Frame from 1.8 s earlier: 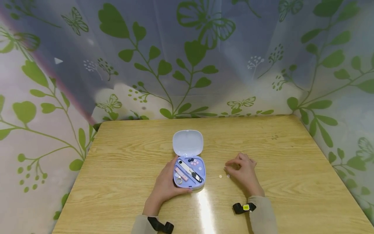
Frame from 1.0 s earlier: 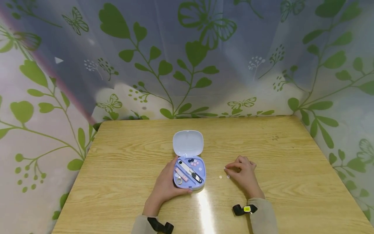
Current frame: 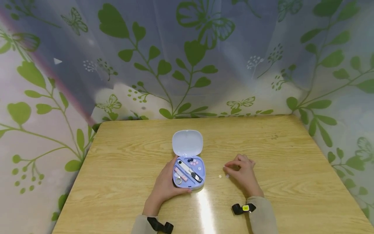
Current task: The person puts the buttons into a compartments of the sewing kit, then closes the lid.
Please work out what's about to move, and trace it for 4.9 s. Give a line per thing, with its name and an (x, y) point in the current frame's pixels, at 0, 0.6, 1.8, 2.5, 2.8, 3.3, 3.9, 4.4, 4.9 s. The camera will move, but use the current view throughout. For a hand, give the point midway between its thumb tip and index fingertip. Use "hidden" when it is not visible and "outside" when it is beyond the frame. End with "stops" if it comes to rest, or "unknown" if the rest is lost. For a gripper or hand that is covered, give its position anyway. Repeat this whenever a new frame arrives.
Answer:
small pink button: (224, 166) (219, 162) (198, 163) (195, 164) (193, 164) stops
right hand: (223, 165) (218, 161) (197, 163) (195, 164) (195, 163) (193, 163) (193, 163) (199, 159) (209, 158)

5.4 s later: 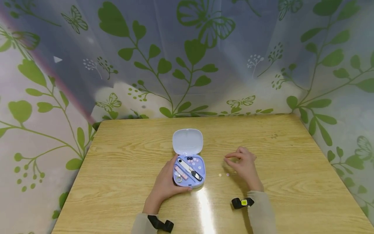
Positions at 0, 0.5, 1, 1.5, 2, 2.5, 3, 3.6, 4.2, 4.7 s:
small yellow button: (237, 162) (237, 162) (237, 162) (236, 162) (236, 163) (235, 163) (231, 160) (219, 155) (203, 159) (199, 162)
right hand: (223, 157) (233, 159) (236, 161) (234, 161) (234, 162) (233, 161) (230, 159) (218, 155) (204, 158) (200, 161)

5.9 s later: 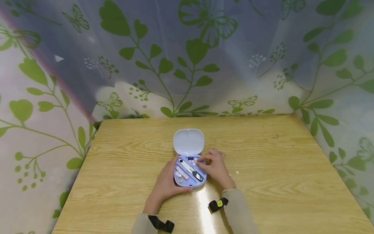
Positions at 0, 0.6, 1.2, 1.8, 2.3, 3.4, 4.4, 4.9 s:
right hand: (197, 160) (198, 159) (211, 156) (219, 163) (219, 172) (220, 172) (220, 170) (218, 169)

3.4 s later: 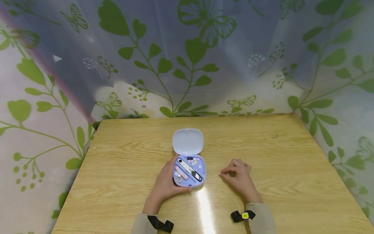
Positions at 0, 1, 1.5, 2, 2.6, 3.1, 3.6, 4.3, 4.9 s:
small yellow button: (220, 174) (221, 173) (219, 170) (212, 162) (200, 159) (196, 163) stops
right hand: (219, 172) (219, 170) (218, 168) (212, 161) (200, 160) (195, 162) (197, 161) (202, 158) (220, 156)

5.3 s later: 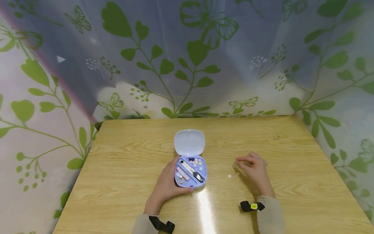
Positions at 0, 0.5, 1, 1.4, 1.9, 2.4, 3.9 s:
small yellow button: (238, 174) (238, 174) (237, 174) (237, 174) (237, 172) (233, 167) (198, 165)
right hand: (233, 160) (235, 170) (235, 171) (236, 170) (235, 169) (232, 165) (199, 163)

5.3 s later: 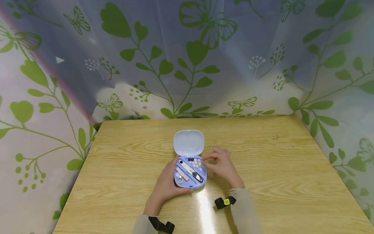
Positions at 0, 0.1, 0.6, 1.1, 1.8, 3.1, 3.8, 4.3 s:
small white button: (229, 176) (229, 176) (229, 176) (229, 176) (229, 176) (229, 176) (227, 174) (221, 168)
right hand: (202, 160) (205, 159) (220, 160) (227, 168) (227, 174) (226, 173) (226, 172) (220, 166)

